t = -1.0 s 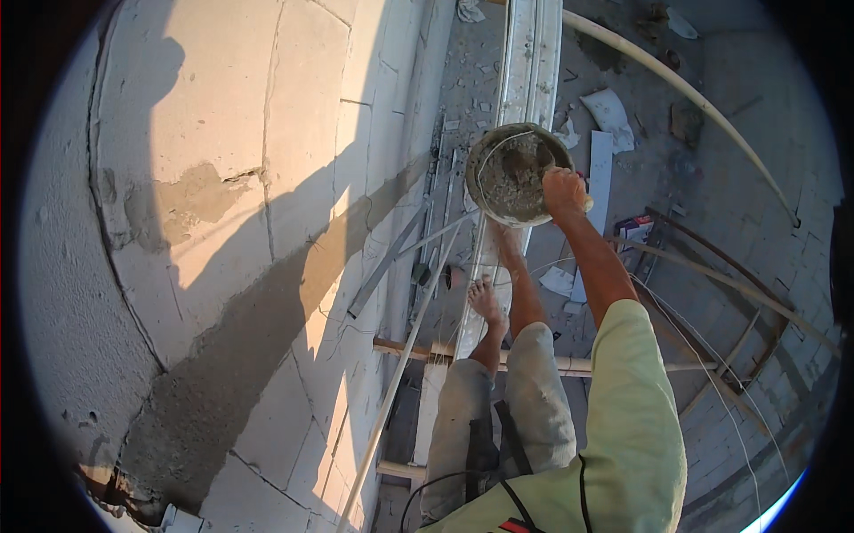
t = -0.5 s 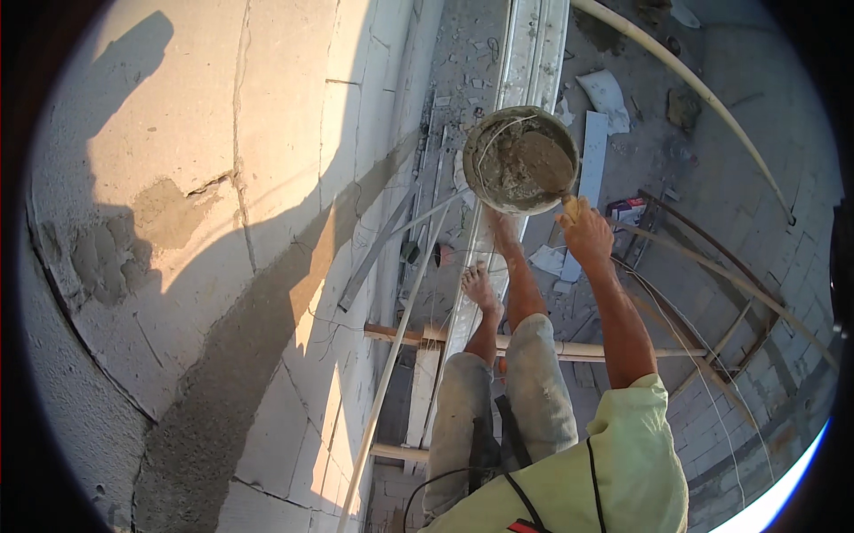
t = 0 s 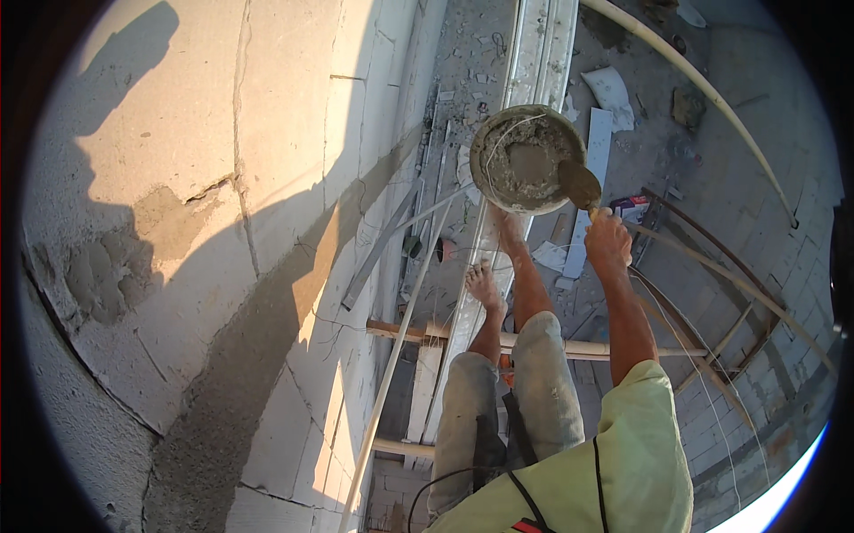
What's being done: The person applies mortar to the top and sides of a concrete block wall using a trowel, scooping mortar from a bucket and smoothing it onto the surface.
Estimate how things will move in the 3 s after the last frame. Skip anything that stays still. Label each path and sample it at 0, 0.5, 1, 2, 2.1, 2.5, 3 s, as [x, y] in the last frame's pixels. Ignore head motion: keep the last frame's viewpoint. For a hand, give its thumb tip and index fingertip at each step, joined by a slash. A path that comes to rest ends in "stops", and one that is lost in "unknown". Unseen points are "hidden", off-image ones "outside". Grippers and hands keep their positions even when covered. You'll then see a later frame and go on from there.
mortar trowel with wooden handle: [582, 189] [531, 166] [551, 178] [757, 480] hidden hidden hidden
left hand: [486, 269]/[485, 262] [482, 265]/[480, 259] [489, 270]/[488, 263] outside outside unknown
right hand: [590, 225]/[604, 218] [530, 191]/[548, 193] [553, 217]/[570, 213] [739, 501]/[777, 468] unknown

